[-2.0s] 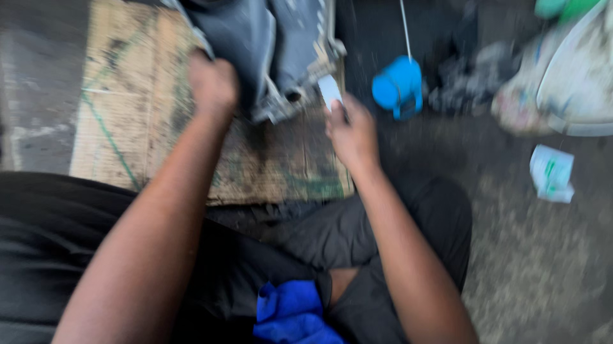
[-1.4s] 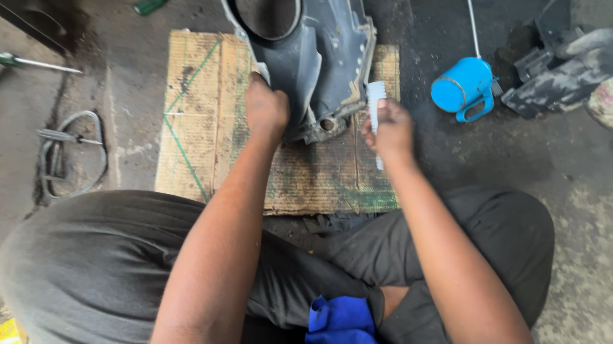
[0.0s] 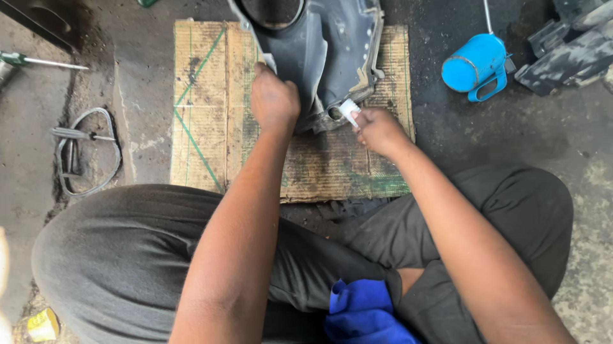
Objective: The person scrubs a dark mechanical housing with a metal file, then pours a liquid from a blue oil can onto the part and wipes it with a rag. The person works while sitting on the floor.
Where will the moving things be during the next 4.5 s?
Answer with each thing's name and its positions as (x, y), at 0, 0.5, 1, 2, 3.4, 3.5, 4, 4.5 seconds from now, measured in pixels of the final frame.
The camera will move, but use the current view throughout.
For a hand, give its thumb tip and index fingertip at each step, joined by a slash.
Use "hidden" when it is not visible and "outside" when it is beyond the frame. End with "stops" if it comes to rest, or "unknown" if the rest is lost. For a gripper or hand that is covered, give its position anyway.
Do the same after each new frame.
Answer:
dark gray mechanical housing: (309, 40) (304, 36) (305, 41) (297, 34) (311, 53) (319, 50) (308, 39) (321, 34)
flat metal file: (364, 127) (374, 115) (352, 128) (423, 70) (410, 95) (363, 142) (405, 96) (380, 127)
right hand: (352, 115)/(356, 130) (368, 113)/(365, 109) (344, 121)/(346, 118) (407, 69)/(397, 77) (402, 87)/(396, 92) (376, 109)/(371, 111) (407, 80)/(395, 94) (376, 112)/(374, 121)

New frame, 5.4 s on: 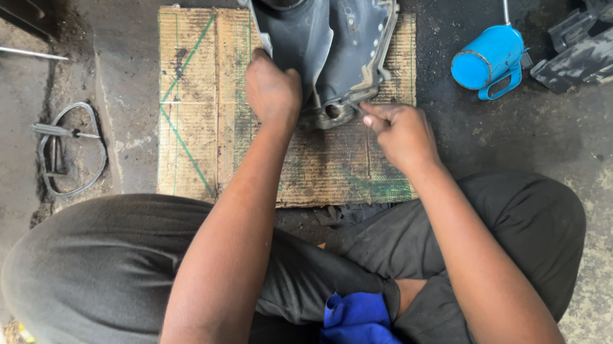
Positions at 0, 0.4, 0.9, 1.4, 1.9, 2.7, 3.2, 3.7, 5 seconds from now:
dark gray mechanical housing: (321, 40) (333, 40) (332, 43) (326, 50) (320, 49) (317, 45) (318, 41) (318, 44) (310, 52)
flat metal file: (381, 120) (361, 129) (361, 124) (361, 123) (366, 160) (368, 110) (363, 122) (390, 92) (371, 133)
left hand: (284, 76)/(265, 59) (293, 69)/(270, 38) (291, 71)/(268, 39) (283, 72)/(263, 47) (275, 77)/(258, 56) (275, 77)/(253, 51) (278, 80)/(256, 53) (277, 77)/(256, 49) (271, 80)/(252, 58)
right hand: (364, 116)/(362, 103) (357, 126)/(363, 128) (354, 111)/(357, 136) (355, 113)/(358, 134) (352, 154)/(362, 169) (360, 112)/(358, 109) (351, 113)/(363, 125) (386, 82)/(377, 100) (360, 132)/(354, 119)

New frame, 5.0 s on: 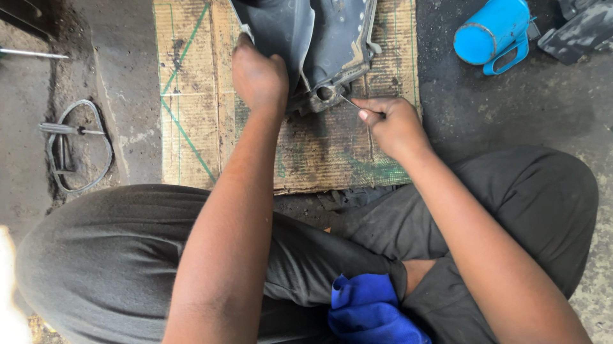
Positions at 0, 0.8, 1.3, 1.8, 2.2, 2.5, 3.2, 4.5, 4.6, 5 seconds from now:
dark gray mechanical housing: (306, 31) (306, 28) (306, 28) (307, 33) (306, 33) (306, 34) (309, 42) (314, 44) (312, 44) (306, 38)
flat metal file: (370, 112) (382, 106) (376, 119) (366, 115) (379, 110) (383, 106) (369, 119) (371, 119) stops
right hand: (359, 112)/(353, 99) (376, 111)/(377, 89) (369, 118)/(368, 109) (357, 116)/(354, 105) (368, 111)/(365, 97) (375, 110)/(375, 97) (359, 119)/(360, 108) (361, 103)/(362, 118) (359, 103)/(362, 119) (360, 89)/(359, 110)

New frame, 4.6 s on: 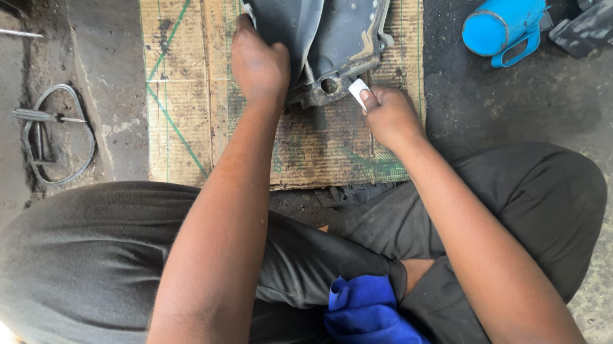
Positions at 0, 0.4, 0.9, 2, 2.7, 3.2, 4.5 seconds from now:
dark gray mechanical housing: (314, 26) (307, 19) (300, 12) (305, 5) outside outside outside
flat metal file: (373, 108) (374, 103) (402, 109) (378, 69) (357, 129) (366, 87) (414, 64)
left hand: (269, 48)/(251, 24) (270, 48)/(245, 30) (262, 47)/(239, 28) (262, 38)/(240, 17) (262, 28)/(244, 28) (274, 41)/(244, 24) (289, 51)/(245, 26)
right hand: (363, 91)/(366, 108) (365, 76)/(363, 98) (393, 118)/(380, 95) (378, 51)/(375, 62) (334, 121)/(348, 128) (361, 68)/(356, 79) (380, 76)/(376, 81)

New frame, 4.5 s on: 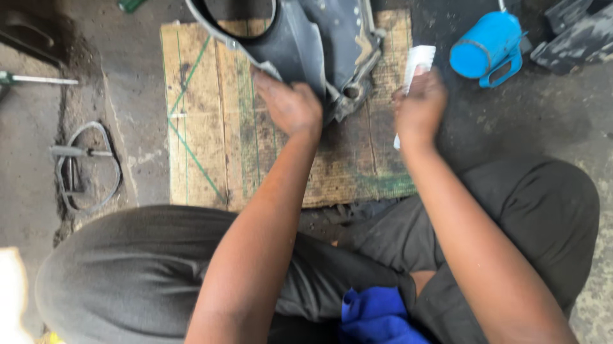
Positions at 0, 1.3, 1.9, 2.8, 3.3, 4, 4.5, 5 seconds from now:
dark gray mechanical housing: (302, 38) (300, 18) (289, 5) outside outside outside outside outside
flat metal file: (409, 96) (432, 80) (408, 76) (571, 33) (569, 32) (553, 33) (415, 87) (378, 81)
left hand: (291, 87)/(250, 67) (293, 74)/(251, 65) (282, 74)/(238, 48) (321, 40)/outside (279, 27)/outside (279, 49)/outside (268, 67)/(240, 24) (297, 60)/outside
right hand: (377, 107)/(374, 111) (420, 70)/(413, 83) (398, 78)/(393, 59) outside/(574, 20) outside/(572, 19) outside/(557, 13) (403, 76)/(399, 65) (377, 77)/(375, 74)

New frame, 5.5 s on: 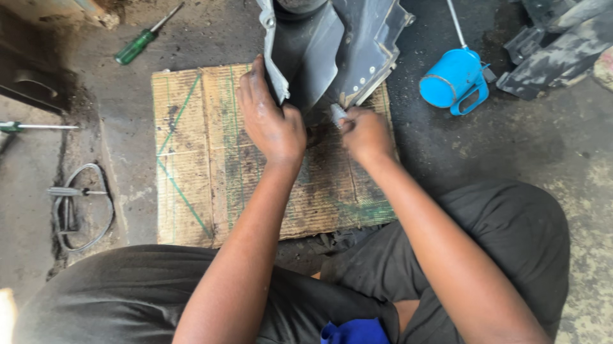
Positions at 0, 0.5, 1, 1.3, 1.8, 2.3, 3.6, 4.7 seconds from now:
dark gray mechanical housing: (329, 46) (330, 53) (326, 58) (331, 60) (332, 63) (334, 62) (333, 65) (337, 75)
left hand: (279, 111)/(257, 58) (281, 110)/(256, 60) (281, 109)/(256, 62) (284, 111)/(259, 59) (285, 112)/(258, 60) (287, 111)/(258, 59) (287, 112)/(259, 64) (292, 91)/(283, 66)
right hand: (346, 118)/(346, 115) (346, 119)/(350, 118) (341, 132)/(342, 125) (345, 133)/(343, 123) (346, 129)/(346, 124) (347, 127)/(350, 122) (354, 128)/(354, 120) (342, 135)/(344, 133)

